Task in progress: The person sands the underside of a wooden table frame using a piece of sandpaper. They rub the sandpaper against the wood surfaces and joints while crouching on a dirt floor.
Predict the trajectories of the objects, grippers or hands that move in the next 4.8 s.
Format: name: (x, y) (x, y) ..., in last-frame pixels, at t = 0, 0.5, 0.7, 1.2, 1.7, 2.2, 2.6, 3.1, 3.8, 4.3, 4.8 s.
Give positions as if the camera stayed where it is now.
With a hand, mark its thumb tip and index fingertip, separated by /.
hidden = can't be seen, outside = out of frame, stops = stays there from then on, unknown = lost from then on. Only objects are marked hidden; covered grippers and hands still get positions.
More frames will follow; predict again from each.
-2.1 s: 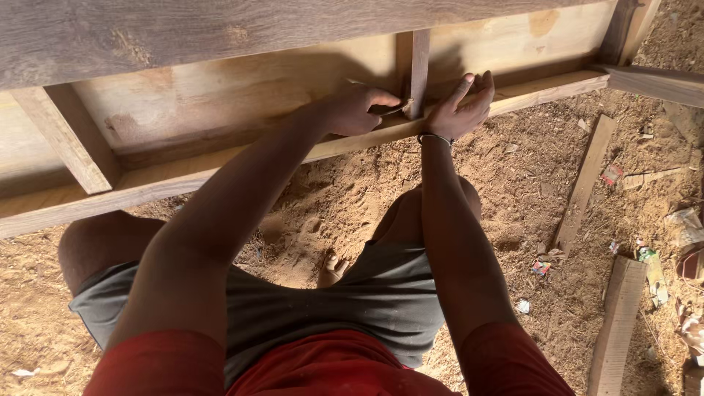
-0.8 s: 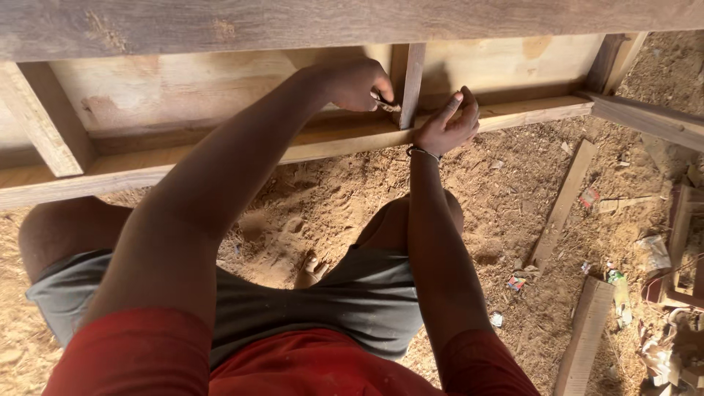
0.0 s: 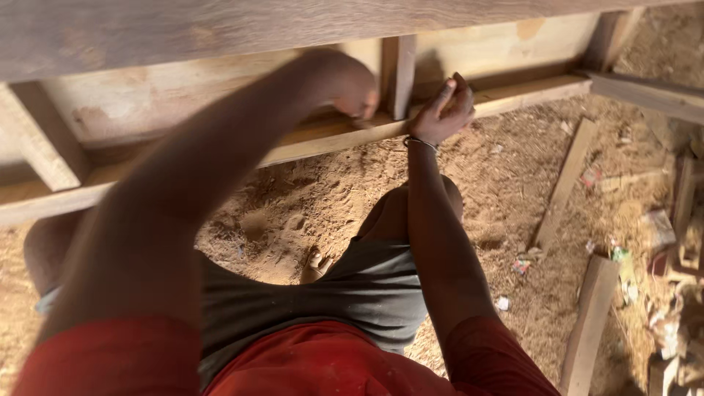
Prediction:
strip of sandpaper: (361, 121) (387, 107) (387, 112) (328, 123) (209, 221) (181, 193) (195, 205) (264, 157) (297, 135) (307, 132) (303, 166)
left hand: (352, 116)/(362, 120) (364, 100)/(388, 101) (368, 102)/(392, 109) (314, 126)/(330, 120) (197, 202)/(201, 182) (163, 182)/(153, 173) (194, 186)/(188, 191) (200, 202)/(201, 206) (169, 166)/(182, 154) (240, 153)/(234, 142) (221, 160)/(220, 145)
right hand: (454, 81)/(456, 74) (456, 79)/(459, 75) (456, 79)/(458, 74) (452, 85)/(456, 80) (427, 55)/(430, 54) (190, 190)/(197, 177) (186, 208)/(196, 190) (256, 172)/(267, 166) (285, 147)/(297, 146) (295, 143)/(309, 130) (305, 154)/(313, 139)

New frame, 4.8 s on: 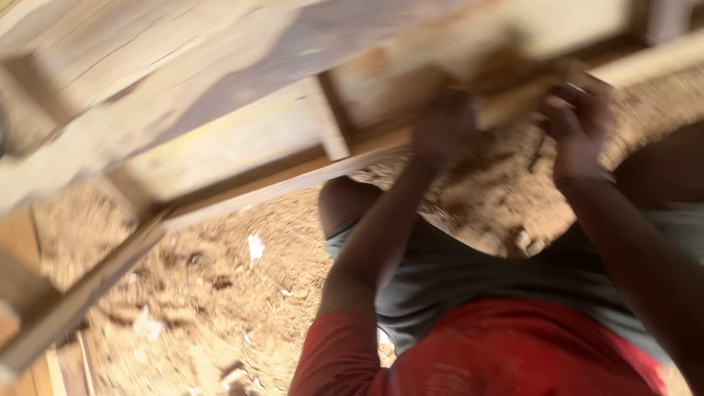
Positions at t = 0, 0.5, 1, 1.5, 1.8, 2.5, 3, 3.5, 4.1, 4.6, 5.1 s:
strip of sandpaper: (549, 119) (493, 123) (463, 117) (458, 121) (463, 117) (479, 118) (514, 126) (509, 168) outside outside outside
left hand: (474, 115)/(474, 103) (436, 123)/(444, 105) (420, 125)/(415, 109) (428, 126)/(421, 112) (424, 127)/(421, 118) (424, 121)/(417, 114) (440, 96)/(434, 107) (452, 117)/(442, 112) (404, 316)/(390, 304) (476, 225)/(455, 225) outside
right hand: (554, 106)/(565, 90) (493, 105)/(508, 85) (462, 105)/(471, 81) (457, 107)/(463, 81) (460, 103)/(467, 77) (492, 87)/(471, 83) (536, 95)/(506, 83) (517, 179)/(514, 162) outside outside outside

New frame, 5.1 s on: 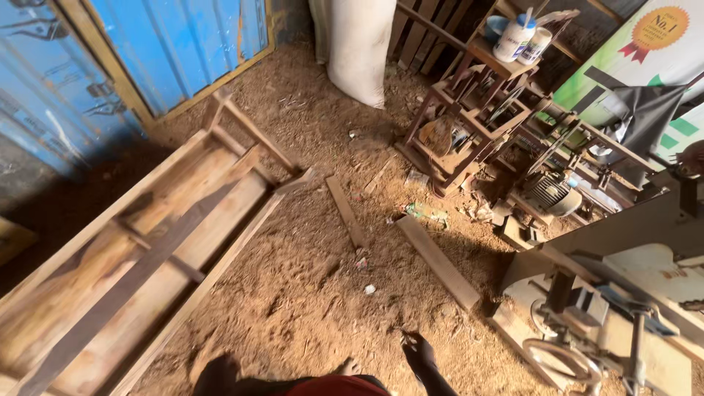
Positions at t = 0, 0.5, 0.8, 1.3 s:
strip of sandpaper: (406, 338) (421, 295) (415, 257) (439, 221)
left hand: (239, 351)/(230, 359) (275, 271)/(271, 273) (305, 201)/(300, 207) (317, 167)/(310, 168)
right hand: (398, 336)/(402, 324) (415, 294)/(420, 284) (407, 252)/(416, 248) (430, 213)/(438, 211)

